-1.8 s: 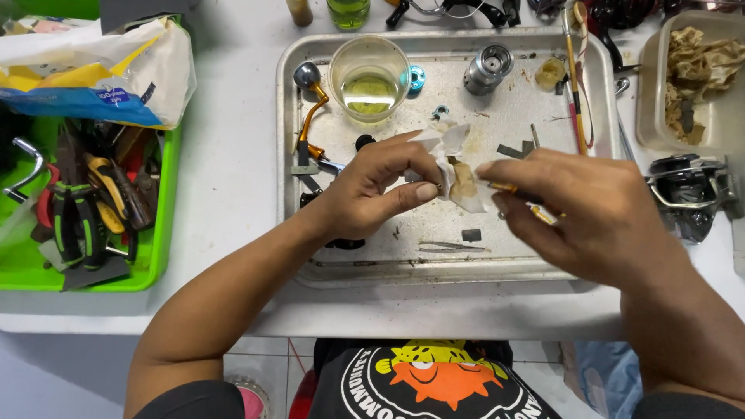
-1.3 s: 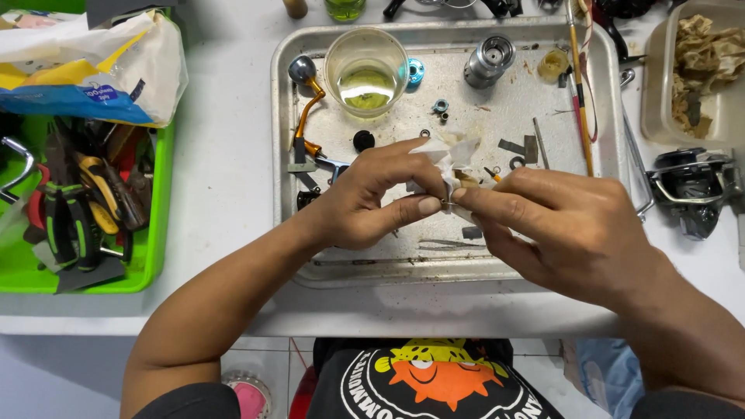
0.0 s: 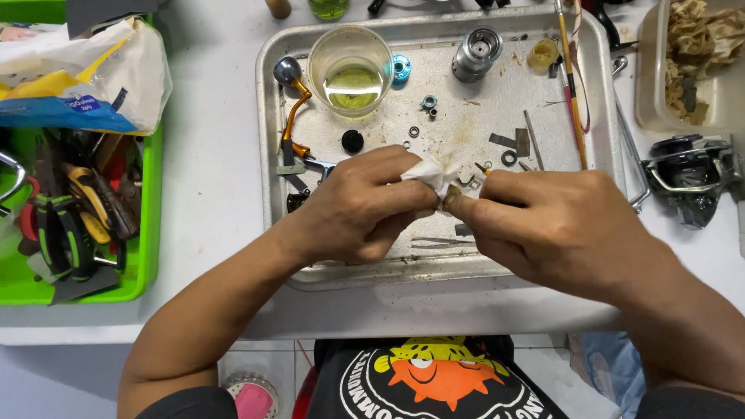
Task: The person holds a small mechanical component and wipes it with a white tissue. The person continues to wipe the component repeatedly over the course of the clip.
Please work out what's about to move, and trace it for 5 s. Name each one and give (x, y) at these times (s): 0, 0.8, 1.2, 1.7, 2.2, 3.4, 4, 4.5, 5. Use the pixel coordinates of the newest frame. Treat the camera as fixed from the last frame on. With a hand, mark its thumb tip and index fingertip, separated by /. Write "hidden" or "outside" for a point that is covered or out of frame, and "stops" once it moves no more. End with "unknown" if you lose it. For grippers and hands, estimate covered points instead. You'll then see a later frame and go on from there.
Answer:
stained white tissue: (435, 177) (424, 165) (419, 148) (433, 180) (410, 133) (425, 149) (417, 148) (420, 148) (434, 184)
black and orange screwdriver: hidden hidden hidden hidden (479, 205) (498, 201) (493, 200) (495, 199) (475, 215)
small metal component: (441, 203) (434, 186) (430, 178) (428, 171) (426, 165) (430, 187) stops
left hand: (423, 198)/(432, 204) (407, 185)/(419, 197) (421, 178)/(421, 181) (406, 196)/(423, 208) (419, 169)/(418, 168) (424, 187)/(426, 187) (419, 187)/(422, 190) (422, 186)/(425, 188) (402, 214)/(404, 216)
right hand: (480, 207)/(457, 208) (467, 198)/(446, 195) (454, 192)/(441, 176) (461, 215)/(458, 213) (447, 184)/(442, 159) (450, 190)/(437, 176) (453, 193)/(434, 180) (454, 191)/(437, 175) (454, 205)/(441, 213)

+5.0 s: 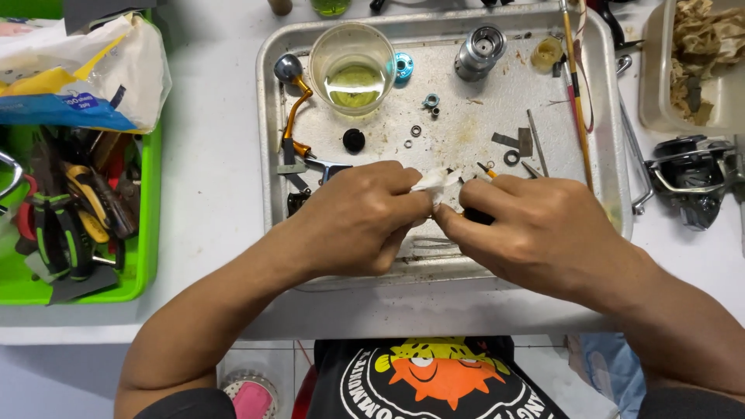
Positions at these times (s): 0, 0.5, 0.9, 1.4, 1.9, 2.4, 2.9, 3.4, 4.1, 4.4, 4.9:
stained white tissue: (436, 184) (417, 143) (421, 156) (423, 141) (426, 143) (424, 148) (433, 154) (429, 156) (437, 156) (436, 176) (416, 151)
black and orange screwdriver: (477, 215) (484, 205) (489, 197) (495, 192) (501, 188) (505, 185) (509, 183) (524, 176) hidden hidden hidden
small metal component: (430, 185) (429, 184) (431, 183) (434, 182) (427, 182) (421, 179) (417, 179) (408, 168) (438, 199) (444, 204) (429, 179)
left hand: (403, 215)/(406, 217) (422, 185)/(425, 183) (410, 192)/(421, 192) (427, 185)/(426, 183) (423, 183)/(427, 185) (414, 180)/(421, 182) (409, 182)/(418, 180) (401, 175)/(408, 170) (431, 200)/(438, 196) (428, 203)/(432, 206) (423, 180)/(418, 182)
right hand: (457, 205)/(444, 213) (454, 191)/(435, 175) (447, 191)/(433, 183) (452, 191)/(450, 176) (465, 183)/(474, 166) (474, 182)/(465, 184) (469, 177)/(484, 168) (484, 167)/(501, 161) (460, 200)/(458, 187) (469, 217)/(453, 204) (448, 195)/(445, 179)

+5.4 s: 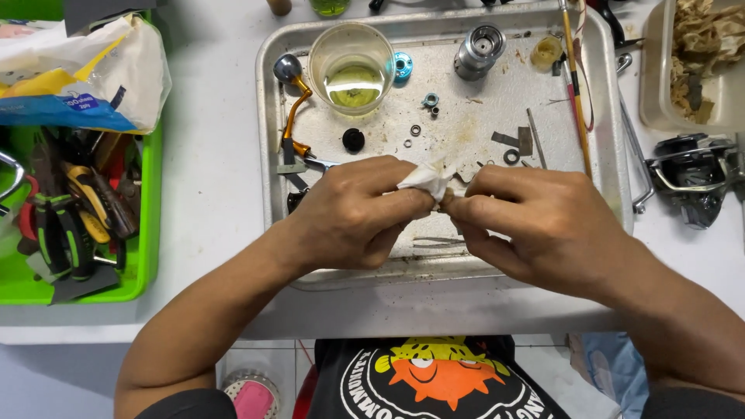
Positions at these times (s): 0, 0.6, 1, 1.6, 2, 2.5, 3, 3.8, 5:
stained white tissue: (433, 179) (410, 150) (438, 187) (416, 160) (421, 149) (422, 148) (428, 154) (426, 154) (430, 188)
black and orange screwdriver: hidden hidden hidden (479, 204) (489, 199) (503, 190) (517, 205) (513, 210) (481, 219)
small metal component: (429, 179) (429, 179) (430, 180) (432, 180) (432, 180) (435, 182) (433, 197) (434, 196) (434, 208)
left hand: (404, 198)/(420, 209) (423, 180)/(417, 181) (404, 206)/(419, 214) (406, 181)/(421, 184) (417, 177)/(425, 174) (431, 185)/(434, 180) (429, 197)/(436, 193) (428, 196)/(435, 192) (412, 212)/(419, 216)
right hand: (460, 213)/(455, 213) (446, 195)/(445, 182) (460, 218)/(462, 218) (443, 198)/(442, 189) (446, 190)/(446, 183) (465, 177)/(471, 164) (456, 196)/(451, 184) (457, 195)/(446, 186) (453, 209)/(450, 213)

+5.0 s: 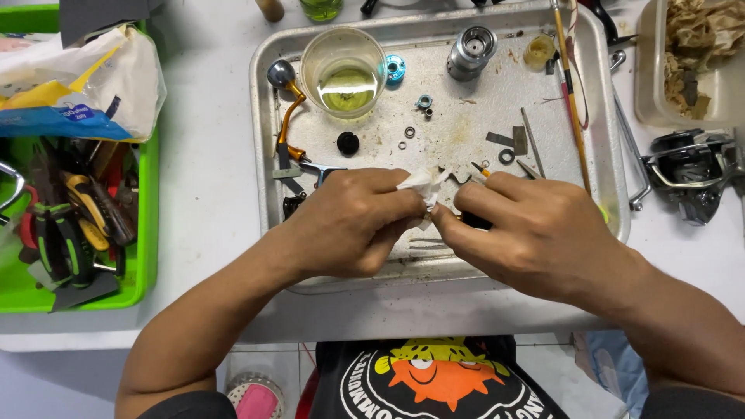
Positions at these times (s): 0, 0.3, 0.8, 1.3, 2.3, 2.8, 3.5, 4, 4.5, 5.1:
stained white tissue: (424, 190) (418, 183) (416, 187) (400, 146) (416, 194) (405, 150) (419, 161) (426, 163) (426, 157) (428, 166)
black and orange screwdriver: (475, 220) (475, 212) (465, 215) (462, 214) (455, 212) (467, 207) (489, 199) (487, 204) (507, 200) (488, 216)
small metal component: (428, 209) (425, 201) (421, 192) (416, 182) (416, 185) (416, 186) (424, 189) (413, 189) (408, 180) (425, 201)
left hand: (406, 214)/(413, 219) (398, 212)/(413, 210) (394, 216)/(396, 220) (409, 178)/(416, 178) (395, 220)/(399, 230) (408, 184)/(415, 184) (420, 192)/(427, 188) (410, 191)/(417, 188) (403, 186)/(411, 179) (421, 201)/(425, 196)
right hand: (446, 210)/(444, 215) (439, 208)/(434, 203) (437, 209)/(436, 216) (435, 185)/(424, 167) (433, 216)/(442, 225) (429, 191)/(427, 180) (454, 189)/(459, 167) (452, 200)/(467, 190) (473, 202)/(481, 190) (450, 214)/(459, 195)

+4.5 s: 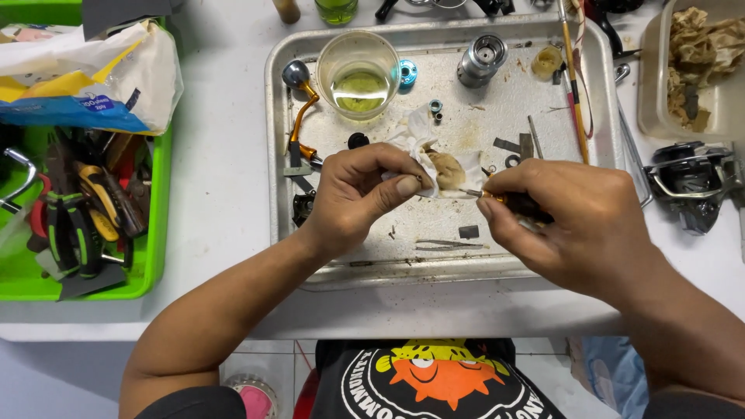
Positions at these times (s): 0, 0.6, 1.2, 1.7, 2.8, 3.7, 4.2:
stained white tissue: (440, 158) (441, 167) (445, 178) (445, 169) (443, 169) (532, 118) (521, 143)
black and orange screwdriver: (517, 203) (500, 217) (508, 223) (515, 189) (484, 187) (585, 125) (568, 153)
small metal component: (421, 180) (437, 201) (447, 217) (436, 199) hidden hidden hidden
left hand: (417, 185)/(423, 180) (433, 201)/(437, 197) (442, 217)/(443, 218) (431, 198)/(439, 197) (432, 203)/(447, 199) (345, 82)/(341, 84) (345, 56)/(338, 63)
right hand: (483, 204)/(491, 192) (462, 214)/(472, 195) (468, 212)/(463, 214) (472, 201)/(481, 163) (451, 203)/(464, 178) (542, 138)/(554, 122) (530, 166)/(537, 151)

